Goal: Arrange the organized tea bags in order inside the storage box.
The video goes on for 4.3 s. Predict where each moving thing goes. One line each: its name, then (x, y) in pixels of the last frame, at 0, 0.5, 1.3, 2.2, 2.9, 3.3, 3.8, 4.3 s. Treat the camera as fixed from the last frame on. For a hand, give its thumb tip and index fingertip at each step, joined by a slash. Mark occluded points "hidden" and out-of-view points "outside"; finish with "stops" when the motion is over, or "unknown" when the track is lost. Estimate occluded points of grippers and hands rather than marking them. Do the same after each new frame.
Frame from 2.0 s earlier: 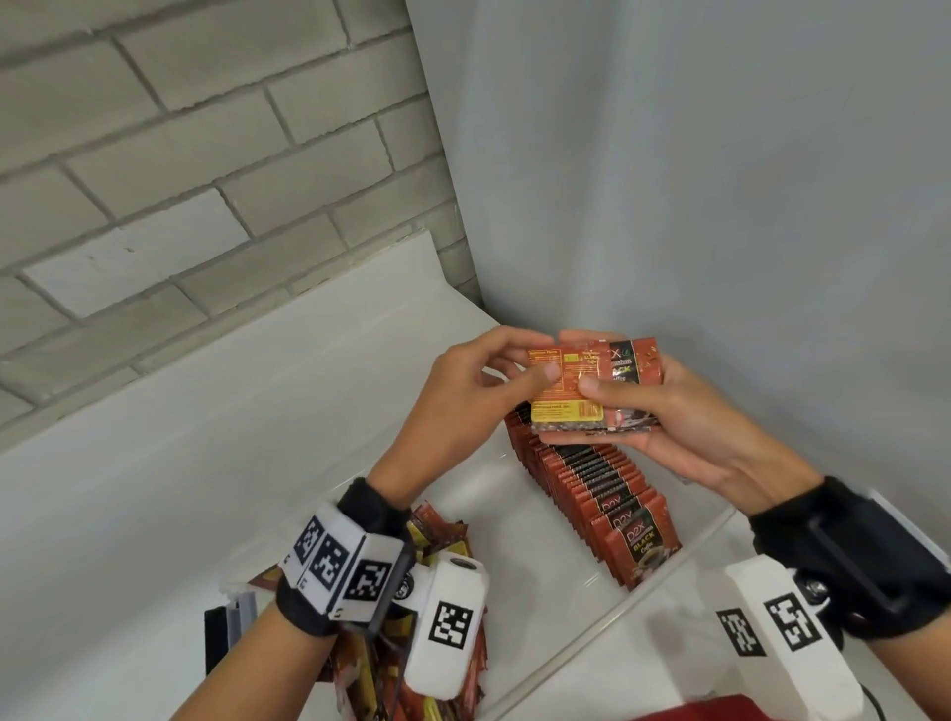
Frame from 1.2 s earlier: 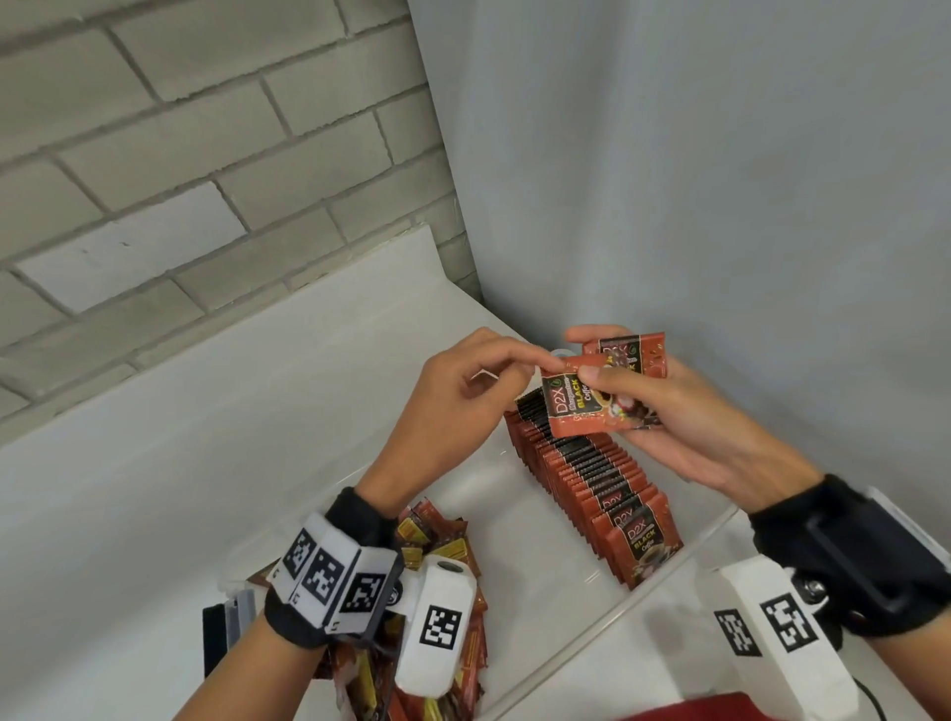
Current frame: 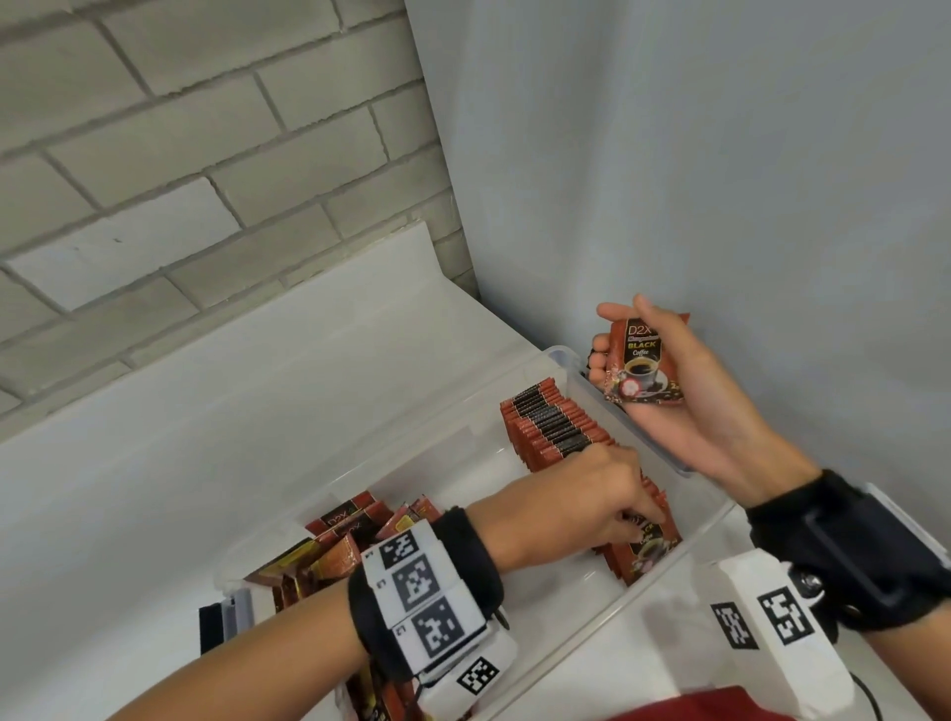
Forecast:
orange and black sachet: (645, 360) (629, 358) (570, 383) (647, 540) (652, 539) hidden hidden hidden
left hand: (643, 527)/(669, 511) (656, 495)/(656, 486) (540, 424)/(536, 416) (588, 579)/(642, 528) (588, 572)/(637, 519) (421, 509)/(449, 490) (302, 579)/(332, 529) (306, 594)/(334, 572)
right hand: (639, 296)/(596, 304) (623, 322)/(576, 325) (607, 375)/(597, 370) (638, 519)/(661, 503) (604, 459)/(603, 462) (456, 499)/(449, 492) (391, 567)/(415, 544) (406, 580)/(420, 568)

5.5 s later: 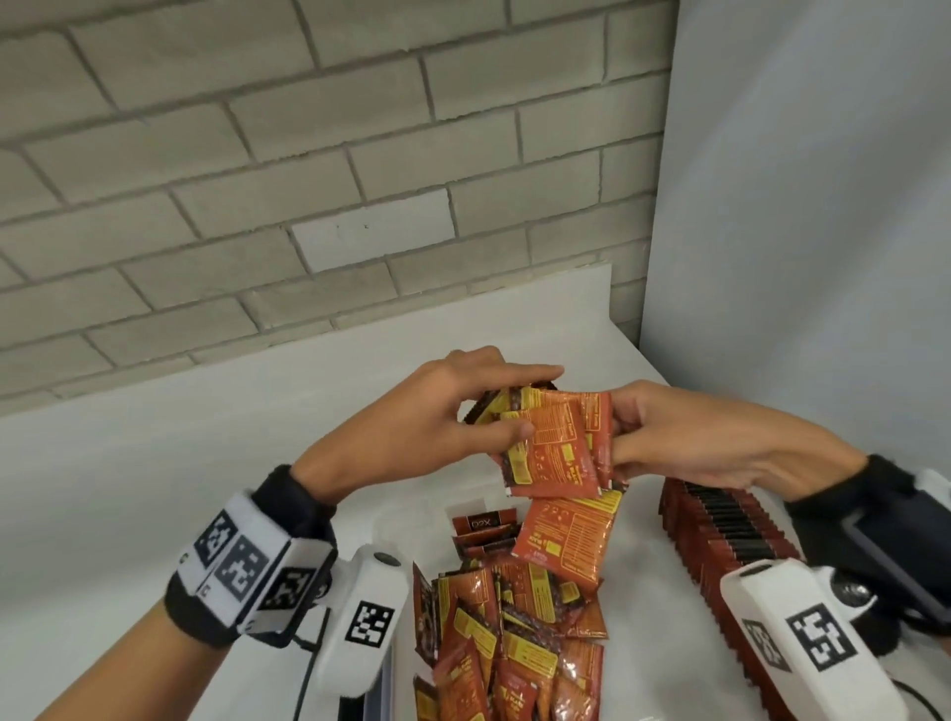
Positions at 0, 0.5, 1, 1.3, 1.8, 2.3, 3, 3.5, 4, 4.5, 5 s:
stack of orange sachets: (550, 442) (539, 403) (560, 366) (565, 390) (541, 413) (537, 409) (545, 379) (536, 379) (576, 378) (547, 416) (551, 411)
left hand: (541, 428)/(565, 367) (520, 388)/(527, 349) (549, 374)/(529, 345) (515, 323)/(577, 353) (518, 352)/(583, 369) (500, 353)/(559, 376) (515, 369)/(561, 363) (516, 368)/(543, 344) (568, 407)/(560, 329) (551, 366)/(585, 383) (566, 385)/(600, 395)
right hand: (569, 464)/(544, 456) (571, 383)/(549, 384) (553, 349)/(563, 317) (565, 381)/(554, 330) (542, 385)/(542, 360) (505, 465)/(535, 395) (524, 410)/(527, 338) (545, 377)/(556, 329) (521, 390)/(546, 331) (507, 482)/(507, 364) (515, 467)/(517, 357)

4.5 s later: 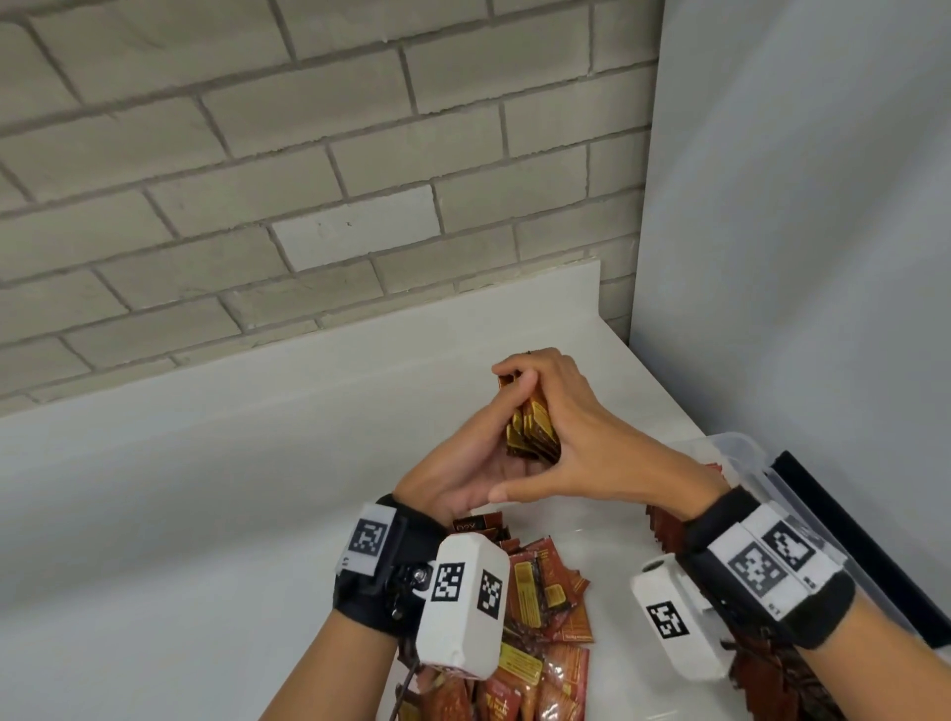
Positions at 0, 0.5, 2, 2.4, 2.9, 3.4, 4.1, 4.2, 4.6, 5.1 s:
stack of orange sachets: (530, 419) (534, 414) (479, 383) (494, 388) (501, 392) (512, 398) (615, 462) (626, 471) (605, 478) (570, 418)
orange and black sachet: hidden hidden (528, 353) (574, 363) (838, 711) outside outside stops
orange and black sachet: hidden hidden hidden hidden hidden hidden hidden hidden (681, 490) (650, 440)
left hand: (534, 368)/(569, 385) (547, 389)/(584, 397) (518, 374)/(524, 346) (526, 371)/(536, 354) (501, 347)/(519, 355) (520, 375)/(532, 356) (640, 455)/(648, 403) (661, 472)/(661, 415) (641, 425)/(671, 430) (620, 430)/(618, 370)
right hand: (490, 488)/(489, 367) (498, 472)/(499, 359) (568, 363)/(561, 351) (614, 366)/(616, 356) (855, 668)/(832, 689) (826, 695)/outside (680, 513)/(668, 468) (663, 504)/(665, 467) (696, 491)/(704, 483) (687, 484)/(672, 433)

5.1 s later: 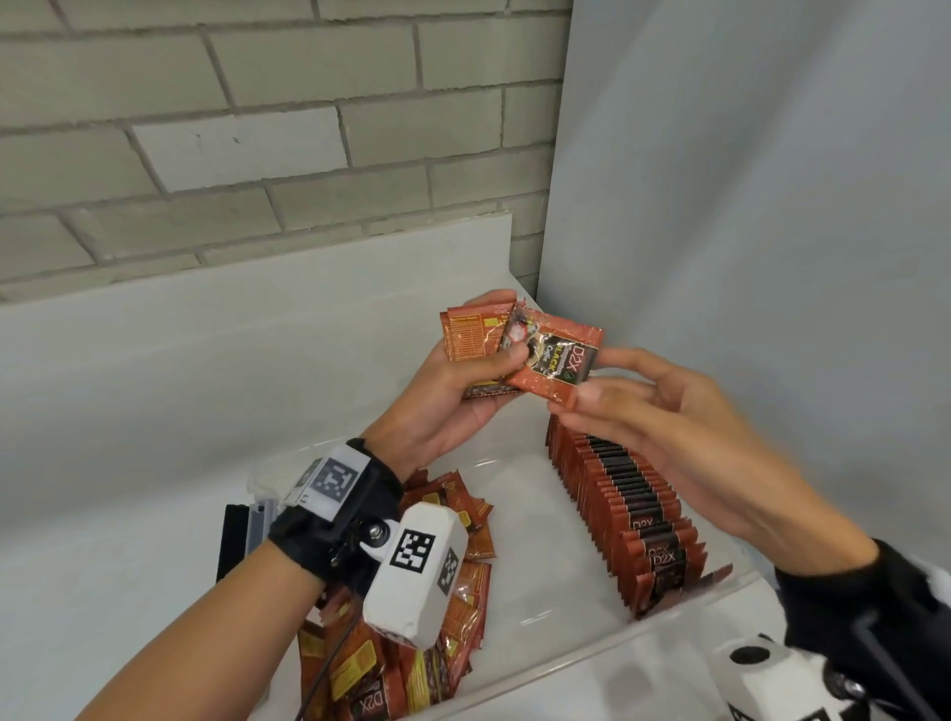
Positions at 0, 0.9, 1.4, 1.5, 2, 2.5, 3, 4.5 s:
stack of orange sachets: (478, 345) (480, 342) (482, 345) (486, 347) (510, 366) (502, 379) (480, 345) (544, 473)
orange and black sachet: (551, 355) (677, 584) (675, 585) (675, 585) (678, 574) (678, 574) (678, 574) hidden
orange and black sachet: hidden hidden hidden hidden hidden (553, 334) (540, 378) (679, 570)
left hand: (525, 355)/(525, 299) (508, 320)/(522, 300) (499, 330)/(513, 311) (504, 336)/(516, 315) (539, 364)/(543, 313) (486, 300)/(558, 331) (535, 356)/(534, 298) (573, 440)/(591, 468)
right hand: (582, 394)/(571, 355) (685, 570)/(663, 563) (682, 575)/(648, 574) (691, 571)/(657, 579) (585, 403)/(584, 375) (571, 355)/(584, 353) (595, 348)/(580, 340) (707, 562)/(682, 560)

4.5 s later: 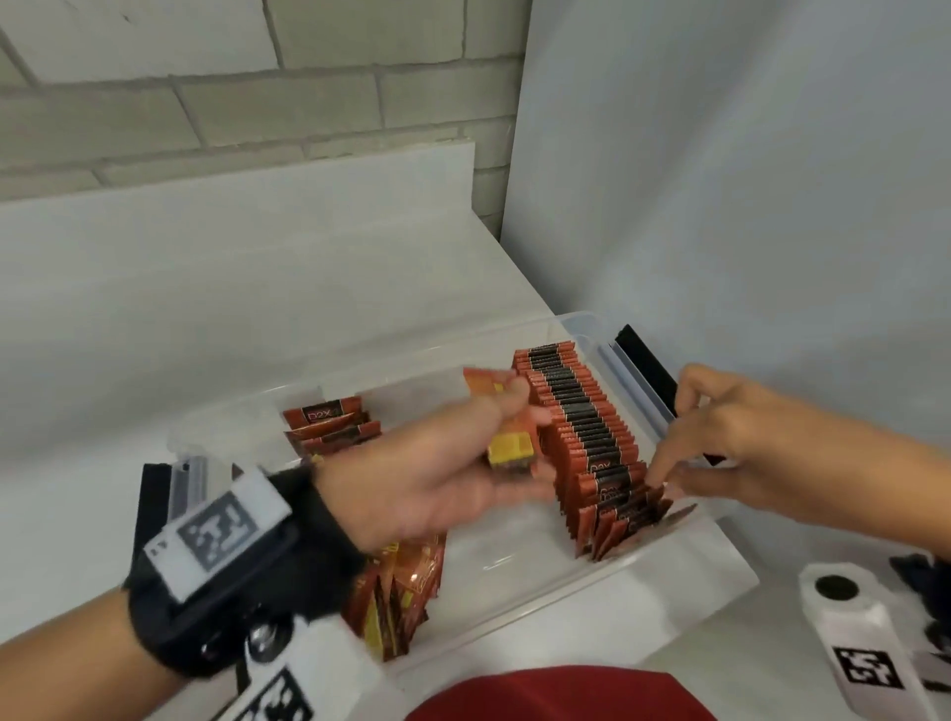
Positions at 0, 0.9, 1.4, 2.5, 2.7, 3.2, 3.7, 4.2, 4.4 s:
stack of orange sachets: (504, 422) (546, 468) (541, 459) (457, 310) (430, 314) (396, 266) (371, 266) stops
orange and black sachet: hidden hidden hidden hidden (469, 241) (467, 260) (468, 350) (472, 392) (476, 397)
left hand: (535, 387)/(553, 416) (571, 431)/(609, 457) (569, 417)/(605, 444) (485, 295)/(501, 291) (409, 214)/(488, 275) (442, 249)/(458, 237) (389, 223)/(407, 236) (396, 231)/(411, 238) (398, 229)/(411, 237)
right hand: (663, 506)/(640, 505) (648, 532)/(630, 525) (642, 522)/(624, 518) (489, 285)/(487, 279) (516, 247)/(514, 234) (532, 240)/(508, 234) (492, 336)/(479, 333) (482, 368)/(469, 367) (483, 373)/(472, 374)

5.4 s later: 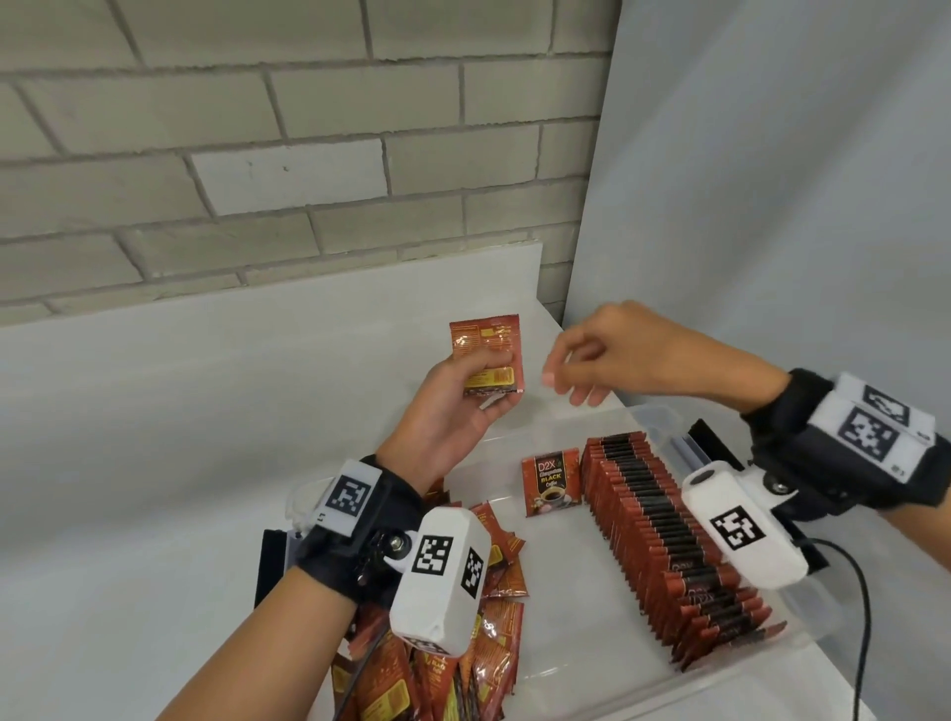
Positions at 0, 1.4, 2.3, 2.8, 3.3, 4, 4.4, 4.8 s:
stack of orange sachets: (487, 355) (528, 329) (555, 486) (558, 486) (549, 506) hidden hidden hidden
bunch of orange sachets: hidden hidden hidden hidden (478, 552) (462, 552) (456, 539) (488, 465)
left hand: (511, 354)/(513, 343) (492, 325)/(510, 333) (528, 531)/(532, 494) (536, 536)/(555, 499) (492, 514)/(522, 483) (420, 531)/(458, 519) (397, 532)/(408, 540) (436, 524)/(517, 445)
right hand: (545, 377)/(542, 378) (552, 338)/(562, 337) (555, 462)/(550, 461) (579, 477)/(568, 484) (542, 507)/(523, 496) (461, 551)/(474, 542) (456, 528)/(454, 530) (500, 456)/(477, 464)

